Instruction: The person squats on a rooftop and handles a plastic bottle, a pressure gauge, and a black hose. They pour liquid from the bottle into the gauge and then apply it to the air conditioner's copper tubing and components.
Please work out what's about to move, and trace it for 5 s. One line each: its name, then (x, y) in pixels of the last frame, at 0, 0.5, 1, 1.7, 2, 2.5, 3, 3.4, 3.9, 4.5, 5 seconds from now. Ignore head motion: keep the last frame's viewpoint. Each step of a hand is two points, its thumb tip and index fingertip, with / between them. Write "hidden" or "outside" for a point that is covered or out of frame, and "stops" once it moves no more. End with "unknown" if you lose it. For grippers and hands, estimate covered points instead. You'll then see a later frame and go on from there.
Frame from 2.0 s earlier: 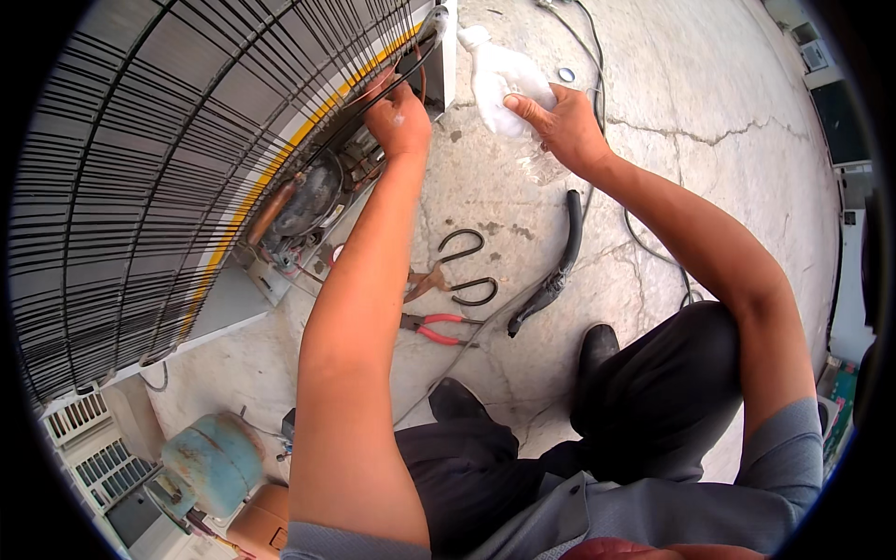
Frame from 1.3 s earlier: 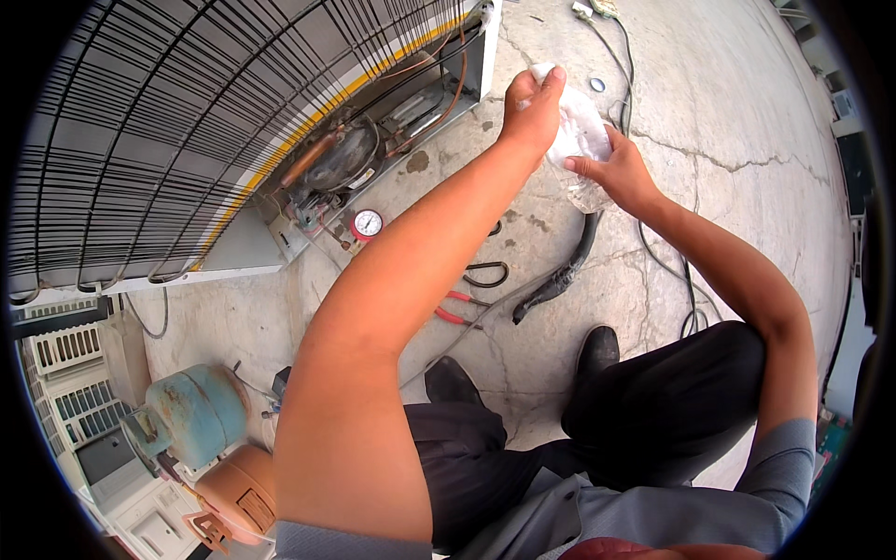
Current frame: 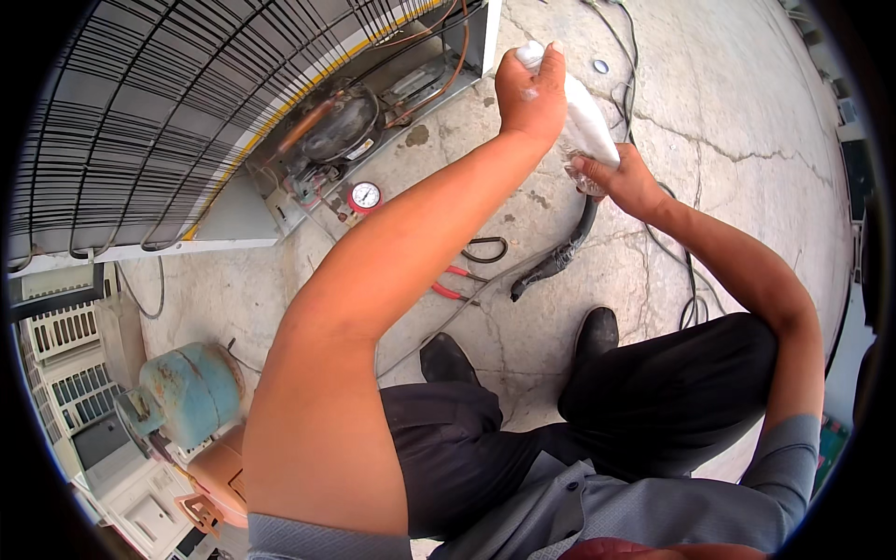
clear plastic bag of white foam: (582, 119) (564, 106) (554, 101) (541, 84) (526, 82) (512, 73) (494, 75) (496, 67) (506, 66) (524, 76) (551, 109)
left hand: (559, 48)/(547, 63) (536, 34)/(530, 44) (543, 74)/(535, 55) (543, 68)/(539, 57) (525, 67)/(523, 56) (491, 38)/(495, 32) (479, 35)/(470, 27) (479, 11)/(478, 6) (480, 5)/outside (478, 1)/(479, 9) outside
right hand: (575, 161)/(578, 165) (585, 148)/(584, 142) (565, 147)/(568, 152) (554, 91)/(559, 92) (544, 83)/(547, 89) (529, 68)/(534, 80) (511, 63)/(510, 83) (515, 64)/(513, 84) (530, 69)/(525, 85) (547, 82)/(543, 94) (558, 129)/(560, 125)

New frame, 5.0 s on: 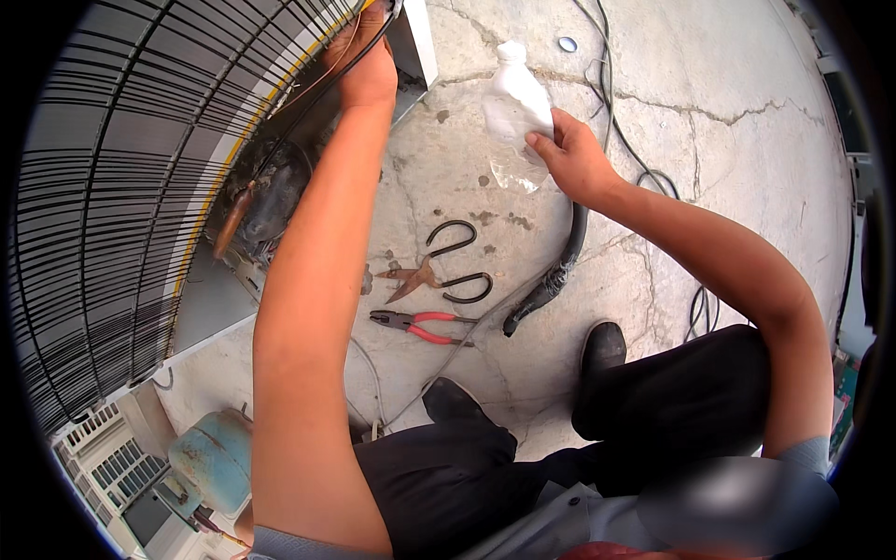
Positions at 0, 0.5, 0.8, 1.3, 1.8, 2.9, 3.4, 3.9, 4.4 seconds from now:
clear plastic bag of white foam: (517, 112) (527, 129) (534, 134) stops
left hand: outside (361, 4)/outside (342, 5)/outside (336, 8)/(350, 2) stops
right hand: (530, 136)/(531, 129) (542, 157)/(545, 150) (548, 159)/(550, 149) (547, 162)/(550, 152) (547, 162)/(550, 154) (545, 170)/(548, 161) stops

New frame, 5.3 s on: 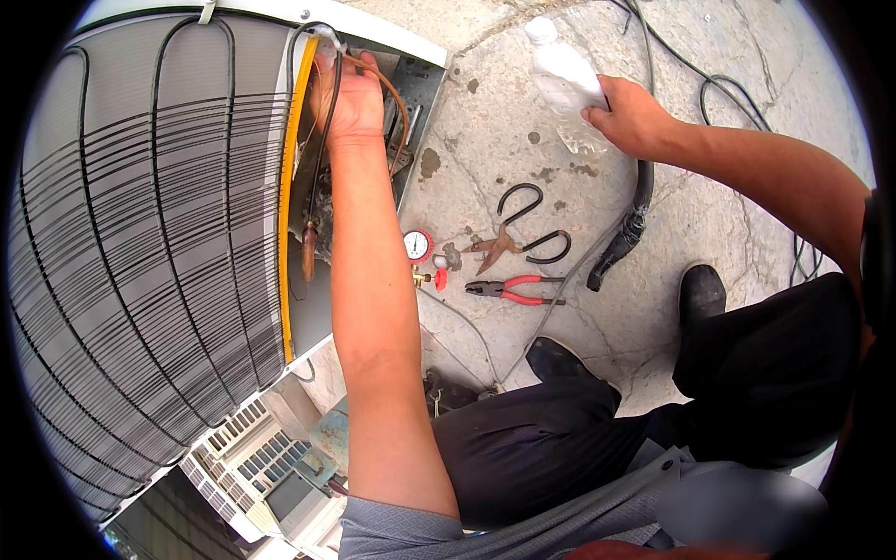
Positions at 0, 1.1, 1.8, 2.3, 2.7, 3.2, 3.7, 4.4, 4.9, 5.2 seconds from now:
clear plastic bag of white foam: (566, 81) (562, 82) (560, 78) (567, 77) (563, 74) (451, 78) (441, 78) (443, 49) (438, 44) (436, 51)
left hand: (310, 52)/(318, 41) (313, 52)/(322, 40) (339, 51)/(350, 50) (354, 46)/(365, 43) (363, 47)/(375, 43) (367, 46)/(377, 36) (383, 42)/(390, 33) (373, 37)/(389, 33) (368, 37)/(386, 33) (377, 43)/(393, 34)
right hand: (588, 111)/(592, 98) (586, 109)/(590, 96) (584, 102)/(589, 91) (588, 106)/(595, 94) (581, 100)/(591, 91) (469, 76)/(484, 63) (438, 73)/(462, 67) (451, 54)/(480, 46) (442, 46)/(471, 42) (444, 63)/(470, 53)

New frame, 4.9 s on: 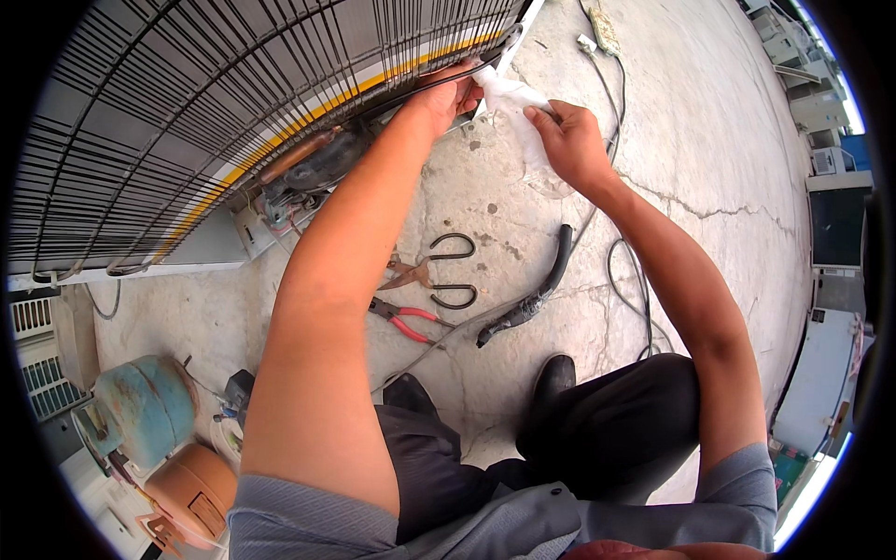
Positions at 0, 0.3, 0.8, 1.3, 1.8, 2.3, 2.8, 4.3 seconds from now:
clear plastic bag of white foam: (514, 106) (506, 108) (498, 113) (495, 123) (493, 127) (524, 155) (538, 180) (535, 199)
left hand: (475, 57)/(482, 67) (467, 65)/(479, 70) (462, 74)/(475, 81) (458, 78)/(472, 90) (466, 84)/(472, 95) (462, 97)/(465, 107) (441, 123)/(440, 126) (431, 122)/(439, 122)
right hand: (529, 112)/(536, 124) (523, 122)/(534, 129) (517, 131)/(529, 138) (514, 140)/(527, 148) (512, 145)/(524, 151) (534, 171)/(543, 178) (547, 196)/(558, 203) (547, 215)/(555, 224)

